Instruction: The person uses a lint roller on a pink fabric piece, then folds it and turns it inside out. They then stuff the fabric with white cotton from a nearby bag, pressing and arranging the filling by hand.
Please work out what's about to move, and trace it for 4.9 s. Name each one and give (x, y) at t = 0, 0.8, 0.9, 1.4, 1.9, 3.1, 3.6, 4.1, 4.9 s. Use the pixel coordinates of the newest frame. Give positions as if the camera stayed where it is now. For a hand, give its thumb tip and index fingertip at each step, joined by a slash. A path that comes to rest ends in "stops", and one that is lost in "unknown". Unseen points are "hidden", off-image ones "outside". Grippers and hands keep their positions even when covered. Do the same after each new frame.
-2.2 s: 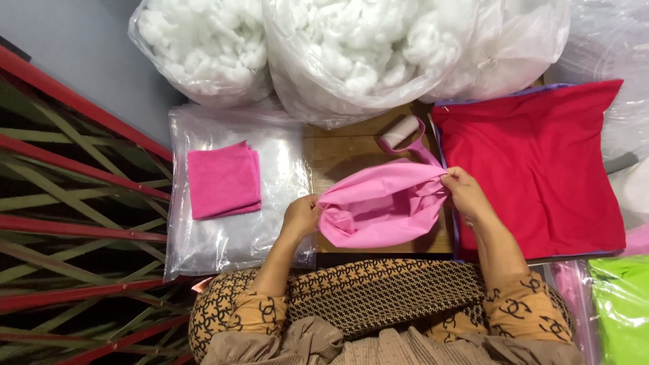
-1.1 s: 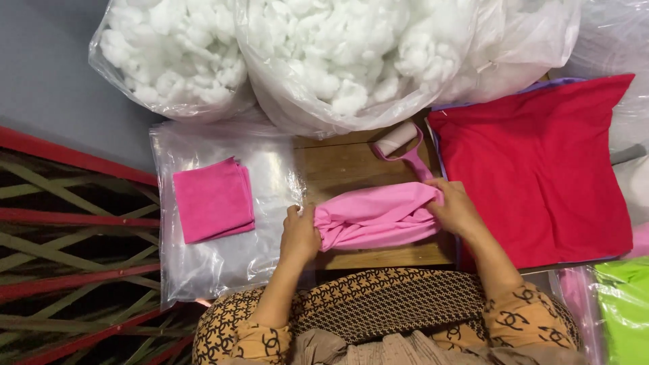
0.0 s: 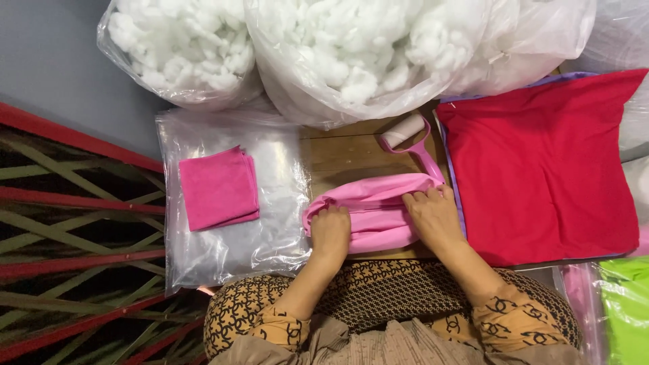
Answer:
light pink fabric cover: (375, 212) (380, 217) (377, 216) (390, 205) (390, 202) (373, 210) (376, 209) (378, 206) (380, 214)
left hand: (340, 221)/(341, 221) (335, 216)/(329, 214) (329, 215)/(315, 210) (329, 218)/(328, 204) (318, 201)/(316, 188) (344, 224)/(345, 219) (356, 221)/(354, 214) (346, 223)/(346, 218) (377, 225)/(372, 199)
right hand: (413, 205)/(409, 204) (422, 206)/(423, 199) (431, 208)/(436, 185) (447, 176)/(442, 170) (467, 174)/(470, 173) (396, 210)/(392, 206) (400, 203)/(397, 196) (403, 197)/(409, 197) (390, 204)/(392, 188)

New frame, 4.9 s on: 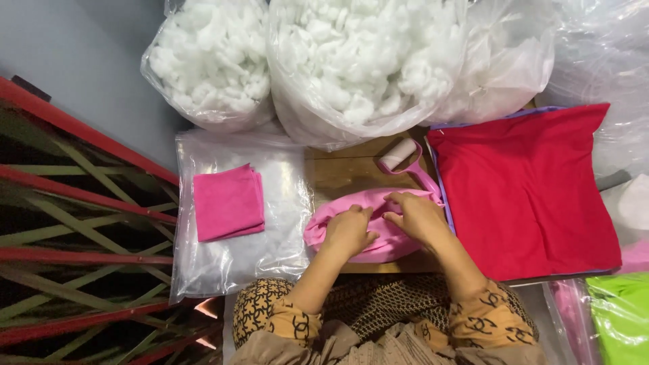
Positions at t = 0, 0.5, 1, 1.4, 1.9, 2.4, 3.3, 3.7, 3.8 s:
handful of white cotton: hidden hidden (390, 63) (376, 173) (387, 205) (380, 233) (375, 216) (374, 214) (373, 221)
left hand: (375, 235)/(370, 212) (373, 80)/(378, 43) (370, 70)/(378, 60) (374, 175)/(374, 171) (358, 218)/(360, 210) (373, 247)/(374, 237) (355, 220)/(361, 208) (361, 238)/(356, 212) (364, 247)/(362, 214)
right hand: (386, 216)/(388, 202) (402, 85)/(413, 36) (394, 79)/(398, 32) (386, 178)/(387, 164) (409, 199)/(405, 188) (391, 229)/(379, 218) (393, 216)/(391, 209) (399, 227)/(391, 204) (390, 236)/(378, 200)

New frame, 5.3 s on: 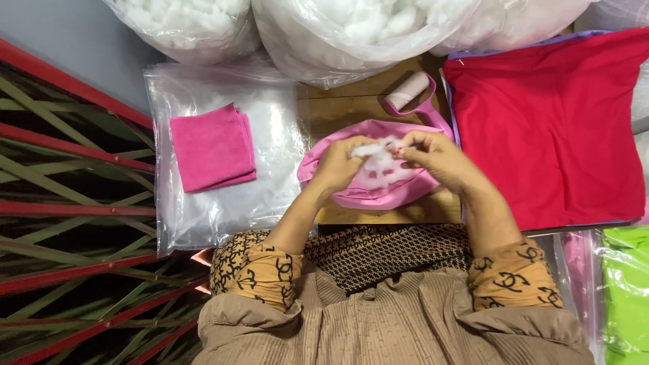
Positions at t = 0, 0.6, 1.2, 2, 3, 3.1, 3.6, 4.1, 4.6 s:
handful of white cotton: (380, 162) (376, 162) (380, 165) (366, 166) (376, 164) (376, 164) (376, 164) hidden hidden
handful of white cotton: hidden hidden hidden hidden outside outside (393, 90) (394, 149) (389, 152)
left hand: (368, 161)/(379, 149) (363, 167)/(364, 136) (361, 166)/(365, 160) (342, 172)/(350, 162) (359, 23)/(359, 23) (369, 4)/(363, 1) (398, 116)/(368, 59) (358, 156)/(364, 134) (384, 165)/(388, 130)
right hand: (397, 155)/(396, 155) (393, 180)/(385, 144) (391, 163)/(384, 157) (384, 175)/(384, 168) (407, 15)/outside (403, 3)/outside (418, 76)/(415, 44) (413, 147)/(409, 112) (397, 146)/(388, 111)

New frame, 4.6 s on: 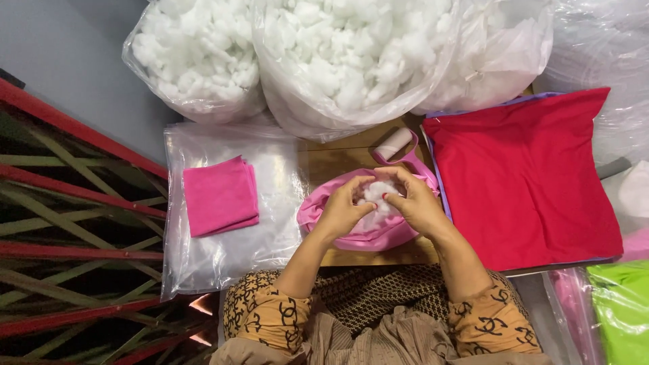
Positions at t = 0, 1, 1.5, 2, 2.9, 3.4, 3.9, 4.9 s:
handful of white cotton: (378, 200) (364, 206) hidden hidden hidden hidden hidden hidden
handful of white cotton: hidden hidden hidden (406, 52) (372, 207) (370, 200) (369, 206) (363, 207)
left hand: (374, 211)/(376, 181) (360, 237)/(361, 217) (369, 130)/(368, 106) (375, 74)/(378, 57) (363, 201)/(362, 190) (371, 196)/(360, 181) (354, 223)/(352, 203) (341, 200)/(345, 193)
right hand: (385, 195)/(375, 165) (380, 230)/(368, 220) (397, 117)/(400, 83) (408, 56)/(408, 51) (392, 202)/(381, 188) (378, 198)/(381, 187) (396, 211)/(390, 189) (382, 194)/(380, 189)

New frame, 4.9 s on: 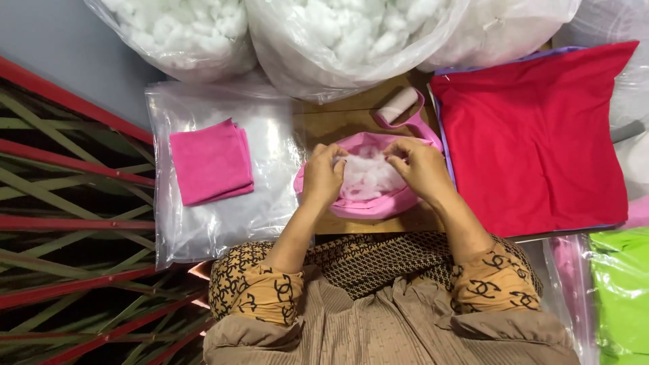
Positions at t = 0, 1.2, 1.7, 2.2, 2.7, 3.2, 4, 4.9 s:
handful of white cotton: hidden hidden hidden hidden (374, 25) (366, 180) (365, 175) hidden
handful of white cotton: hidden hidden hidden hidden hidden hidden (358, 29) (365, 166)
left hand: (344, 165)/(348, 158) (347, 188)/(354, 166) (350, 175)/(347, 169) (362, 104)/(359, 83) (351, 37)/(351, 23) (361, 197)/(361, 164) (323, 20)/(331, 20) (376, 167)/(369, 155)
right hand: (387, 159)/(386, 153) (386, 186)/(382, 171) (374, 184)/(372, 169) (402, 105)/(401, 77) (397, 46)/outside (376, 189)/(372, 164) (370, 40)/(369, 15) (368, 180)/(366, 161)

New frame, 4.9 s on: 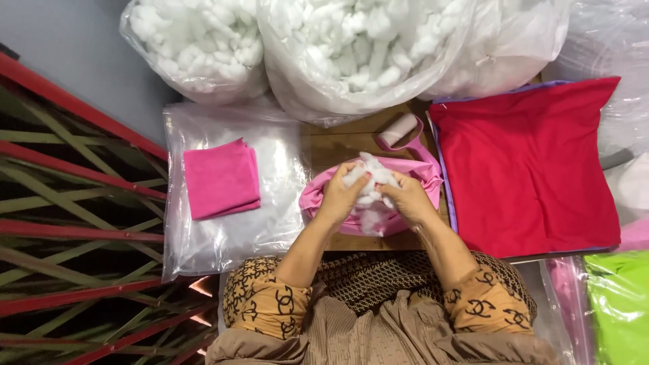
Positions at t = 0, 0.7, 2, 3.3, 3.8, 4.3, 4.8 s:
handful of white cotton: (370, 179) (381, 188) (377, 191) (372, 186) (376, 183) (371, 185) (369, 185)
left hand: (381, 180)/(374, 170) (359, 203)/(360, 185) (349, 205)/(358, 189) (358, 200)/(369, 195) (348, 194)/(359, 188) (368, 195)/(363, 186) (369, 205)/(368, 188)
right hand: (372, 193)/(371, 176) (407, 192)/(407, 183) (374, 239)/(357, 224) (378, 193)/(373, 176) (403, 183)/(399, 162) (387, 175)/(384, 169) (379, 192)/(375, 180)

